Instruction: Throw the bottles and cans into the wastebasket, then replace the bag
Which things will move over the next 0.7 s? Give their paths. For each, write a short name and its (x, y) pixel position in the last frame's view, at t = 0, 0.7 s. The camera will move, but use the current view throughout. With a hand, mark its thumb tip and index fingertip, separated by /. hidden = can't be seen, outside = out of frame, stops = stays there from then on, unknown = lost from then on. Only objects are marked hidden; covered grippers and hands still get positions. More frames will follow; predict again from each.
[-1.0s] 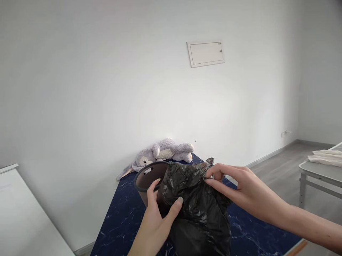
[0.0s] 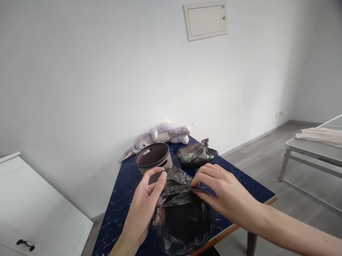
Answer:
empty black bin liner: (183, 212) (183, 205)
left hand: (165, 171)/(162, 169) (163, 198)/(156, 174)
right hand: (195, 190)/(194, 192) (199, 177)/(201, 178)

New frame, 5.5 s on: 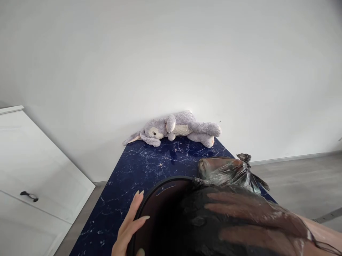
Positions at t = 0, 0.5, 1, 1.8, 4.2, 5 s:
empty black bin liner: hidden hidden (194, 224) (183, 240) (307, 229) (307, 229)

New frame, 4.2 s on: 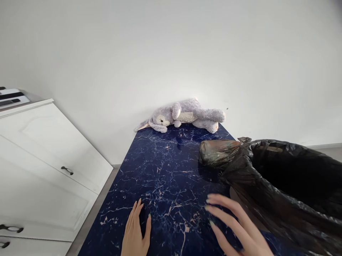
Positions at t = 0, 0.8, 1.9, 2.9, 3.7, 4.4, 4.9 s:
black bag of bottles and cans: (220, 154) (220, 154) (219, 155) (217, 155) (217, 155) (207, 160) (184, 177)
left hand: (149, 218)/(142, 202) (149, 223)/(145, 207) (149, 227)/(149, 213) (149, 226)/(150, 213) (149, 226)/(151, 214) (150, 225)/(153, 213) (151, 221)/(153, 210)

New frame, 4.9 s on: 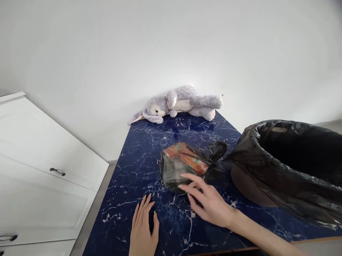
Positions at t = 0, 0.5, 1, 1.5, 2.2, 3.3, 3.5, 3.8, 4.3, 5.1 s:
black bag of bottles and cans: (187, 166) (186, 164) (179, 173) (177, 172) (181, 175) (185, 179) (188, 188) (190, 186) (187, 185) (179, 183)
left hand: (155, 214)/(156, 203) (156, 213)/(157, 202) (174, 211)/(179, 202) (181, 195)/(182, 194) (182, 183)/(187, 186) (179, 186)/(171, 173) (172, 185)/(166, 176) (175, 197)/(177, 187) (180, 206)/(182, 208) (165, 235)/(176, 230)
right hand: (192, 197)/(180, 188) (207, 190)/(204, 183) (204, 200)/(198, 194) (189, 199)/(191, 200) (200, 203)/(204, 204) (216, 229)/(215, 233) (220, 235)/(225, 241) (227, 225)/(223, 228) (206, 209)/(197, 197) (186, 204)/(183, 181)

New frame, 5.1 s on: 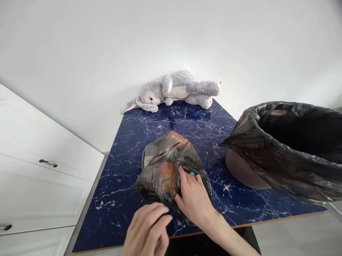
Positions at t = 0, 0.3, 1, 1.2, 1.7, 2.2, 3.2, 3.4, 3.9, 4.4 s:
black bag of bottles and cans: (172, 171) (174, 170) (163, 173) (163, 173) (163, 187) (163, 187) (163, 187) (163, 187) (163, 187) (161, 195)
clear bottle with teal cap: (193, 176) (193, 176) (184, 176) (184, 176) (185, 215) (58, 188) (102, 158) stops
orange soda can: (167, 178) (167, 178) (167, 178) (167, 178) (167, 178) (167, 178) (140, 196) (140, 197) (69, 216) (93, 183)
left hand: (156, 220)/(167, 215) (164, 199)/(171, 192) (141, 191)/(140, 179) (139, 190)/(136, 177) (173, 215)/(166, 191) (94, 182)/(68, 177) (106, 176)/(85, 173) (110, 190)/(99, 187) (87, 207)/(65, 198) (106, 175)/(84, 175)
right hand: (179, 190)/(176, 168) (174, 187)/(177, 172) (185, 179)/(188, 171) (183, 178)/(187, 169) (210, 222)/(201, 221) (171, 213)/(162, 207) (155, 191)/(142, 186) (152, 204)/(141, 183) (147, 214)/(139, 198) (158, 184)/(139, 179)

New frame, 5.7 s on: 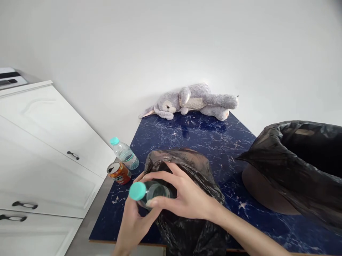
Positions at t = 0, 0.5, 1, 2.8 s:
black bag of bottles and cans: (186, 196) (184, 199) (183, 197) (205, 189)
clear bottle with teal cap: (151, 193) (79, 206) (100, 193) (102, 192)
orange soda can: (196, 155) (196, 155) (196, 155) (148, 188)
left hand: (159, 197)/(151, 177) (91, 197)/(76, 190) (111, 183)/(94, 179) (180, 215)/(181, 198)
right hand: (148, 207)/(144, 179) (172, 182)/(168, 176) (182, 206)/(173, 199) (142, 198)/(151, 182)

